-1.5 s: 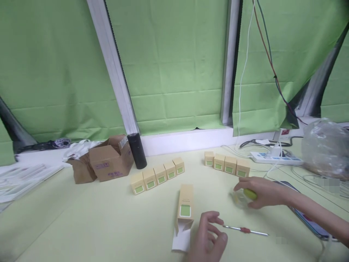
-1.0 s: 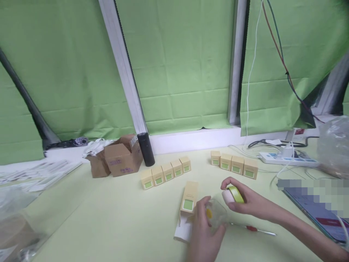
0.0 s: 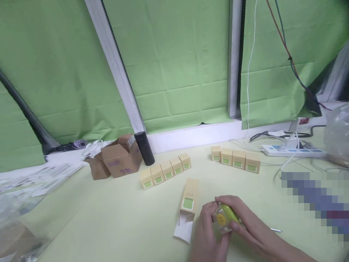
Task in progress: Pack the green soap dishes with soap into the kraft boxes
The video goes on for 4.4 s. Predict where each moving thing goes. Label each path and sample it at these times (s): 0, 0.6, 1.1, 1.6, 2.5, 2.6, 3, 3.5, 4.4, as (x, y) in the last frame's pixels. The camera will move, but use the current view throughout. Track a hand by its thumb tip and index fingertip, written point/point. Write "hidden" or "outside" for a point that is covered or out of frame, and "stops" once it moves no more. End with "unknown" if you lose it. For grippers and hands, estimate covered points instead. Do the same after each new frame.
kraft box with green label: (189, 199) (189, 197) (204, 207) (207, 216) (194, 204) (198, 205) (193, 204) (198, 206) (206, 206)
green soap dish lid: (230, 213) (236, 187) (218, 179) (213, 184) hidden hidden hidden hidden hidden
clear soap dish base: (221, 220) (227, 189) (211, 178) hidden hidden hidden hidden hidden hidden
left hand: (225, 229)/(218, 207) (193, 193)/(186, 188) (211, 216)/(207, 194) (214, 223)/(200, 195) (197, 196)/(197, 194) unknown
right hand: (230, 223)/(218, 202) (233, 189)/(227, 180) (217, 180)/(216, 172) (214, 190)/(212, 186) outside/(191, 240) outside/(189, 242) (208, 256)/(193, 228) (213, 229)/(209, 232) (209, 198)/(202, 188)

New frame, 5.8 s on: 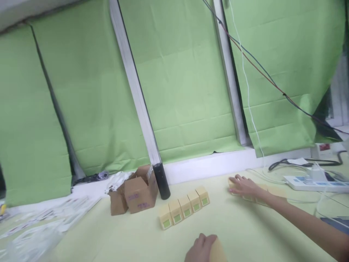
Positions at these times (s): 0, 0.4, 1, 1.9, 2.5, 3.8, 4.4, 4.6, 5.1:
kraft box with green label: (217, 251) (162, 244) (185, 223) (174, 223) (202, 224) (198, 217) (233, 258) (232, 260) (224, 249)
kraft box with green label: (234, 186) (227, 199) (195, 220) (184, 220) (214, 220) (212, 216) stops
kraft box with green label: (248, 194) (240, 202) (207, 216) (195, 215) (225, 216) stops
kraft box with green label: (263, 194) (263, 194) (237, 199) (204, 205) (236, 212) (235, 209) stops
kraft box with green label: (279, 194) (279, 194) hidden hidden (254, 220) hidden (252, 208) stops
left hand: outside/(214, 238) (166, 259)/(162, 235) (197, 236)/(184, 209) (185, 232)/(174, 205) (223, 228)/(208, 195) (198, 222)/(191, 203) outside/(222, 234) outside/(225, 237) outside/(232, 259)
right hand: (231, 183)/(229, 178) (222, 198)/(223, 195) unknown

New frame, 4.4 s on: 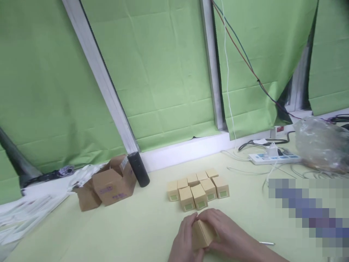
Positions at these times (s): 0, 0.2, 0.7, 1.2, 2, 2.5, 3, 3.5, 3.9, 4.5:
kraft box with green label: (202, 233) (202, 235) (195, 229) (194, 232) (178, 219) (152, 225) (146, 233) stops
green soap dish lid: hidden hidden hidden (191, 228) (202, 234) (201, 230) (200, 226) (215, 211) (208, 226) (202, 224)
yellow ring clip: hidden hidden hidden hidden hidden hidden (204, 222) (209, 218) (212, 216) hidden
left hand: (197, 250)/(195, 214) (196, 253)/(196, 216) (193, 247)/(201, 237) (185, 246)/(195, 229) (177, 221)/(166, 219) (155, 216)/(153, 215) (191, 246)/(180, 208) (196, 245)/(192, 224) (206, 222)/(204, 210) (199, 228)/(195, 212)
right hand: (206, 248)/(196, 223) (206, 237)/(200, 229) (208, 250)/(197, 242) (209, 223)/(206, 223) (203, 239)/(194, 228) (185, 236)/(178, 232) (203, 236)/(202, 226) (211, 196)/(211, 205) (207, 213)/(202, 217) (210, 239)/(198, 222)

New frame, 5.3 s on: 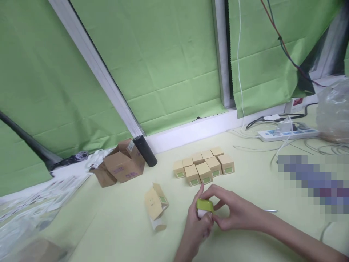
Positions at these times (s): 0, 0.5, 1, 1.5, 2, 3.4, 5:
green soap dish lid: (205, 205) (206, 192) (206, 181) (218, 177) (214, 195) (221, 197) hidden
clear soap dish base: hidden hidden (204, 210) (194, 199) (192, 202) stops
pale pink soap: (203, 214) (204, 203) (207, 189) (225, 187) (229, 182) stops
metal tool with red grip: (268, 211) (268, 211) (268, 211) (268, 211) (250, 213) (225, 213) (234, 204)
yellow ring clip: hidden hidden hidden (219, 170) hidden hidden (256, 184)
left hand: (215, 213)/(201, 190) (212, 212)/(195, 186) (205, 196)/(203, 191) (203, 201)/(199, 187) (206, 184)/(215, 185) unknown
right hand: (219, 220)/(201, 204) (213, 203)/(206, 190) (211, 185)/(209, 181) (229, 186)/(220, 184) (245, 211)/(247, 207) (230, 199)/(222, 201) (232, 198)/(222, 194)

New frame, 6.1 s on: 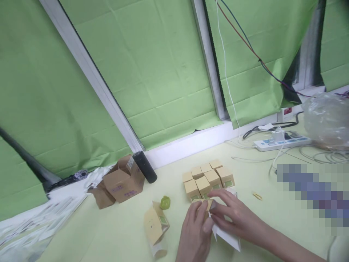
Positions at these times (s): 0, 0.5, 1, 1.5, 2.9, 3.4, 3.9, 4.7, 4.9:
kraft box with green label: (192, 190) (192, 190) (192, 190) (192, 190) (192, 190) (192, 190) (194, 196) (209, 218) (211, 221)
kraft box with green label: (210, 213) (176, 208) (143, 230) (130, 252) outside stops
kraft box with green label: (188, 177) (188, 177) (188, 177) (183, 179) (188, 208) (171, 210) (156, 216) (132, 226) (132, 226)
soap dish with green lid: hidden hidden hidden hidden (243, 205) (251, 214) stops
soap dish with green lid: hidden hidden hidden hidden hidden hidden hidden (206, 211) (210, 217)
left hand: (202, 225)/(214, 223) (178, 203)/(165, 202) (140, 216)/(150, 211) (136, 216)/(119, 212) (188, 202)/(178, 199) (170, 202)/(177, 199) unknown
right hand: (217, 215)/(214, 215) (214, 216)/(206, 210) (175, 224)/(168, 228) (176, 178)/(175, 172) (246, 199)/(253, 203) (198, 218)/(185, 225) (185, 192)/(184, 186) (218, 211)/(209, 211) (216, 216)/(216, 223)

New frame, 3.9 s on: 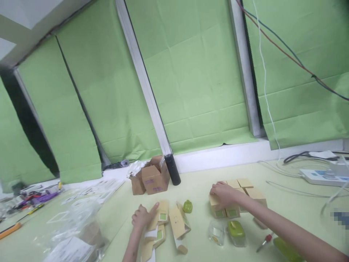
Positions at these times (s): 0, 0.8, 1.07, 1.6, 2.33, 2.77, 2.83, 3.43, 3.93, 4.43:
kraft box with green label: (218, 205) (234, 227) (237, 230) (230, 220) (222, 208) (196, 194) (193, 192) (195, 188) stops
kraft box with green label: (185, 208) (165, 210) stops
soap dish with green lid: (286, 250) (286, 250) (286, 250) (286, 250) (286, 250) (286, 250) (286, 250) (286, 250) (286, 250) (285, 222)
soap dish with green lid: hidden (233, 219) (236, 226) (260, 226) (247, 255) (247, 255) (247, 255) outside (293, 227) (307, 248)
right hand: (210, 198)/(208, 192) (246, 223)/(236, 221) (243, 227)/(243, 234) (261, 213)/(262, 222) (250, 231)/(237, 226) (270, 260)/(252, 242) outside/(243, 243) (252, 257)/outside (290, 218)/(293, 223) (281, 214)/(283, 222)

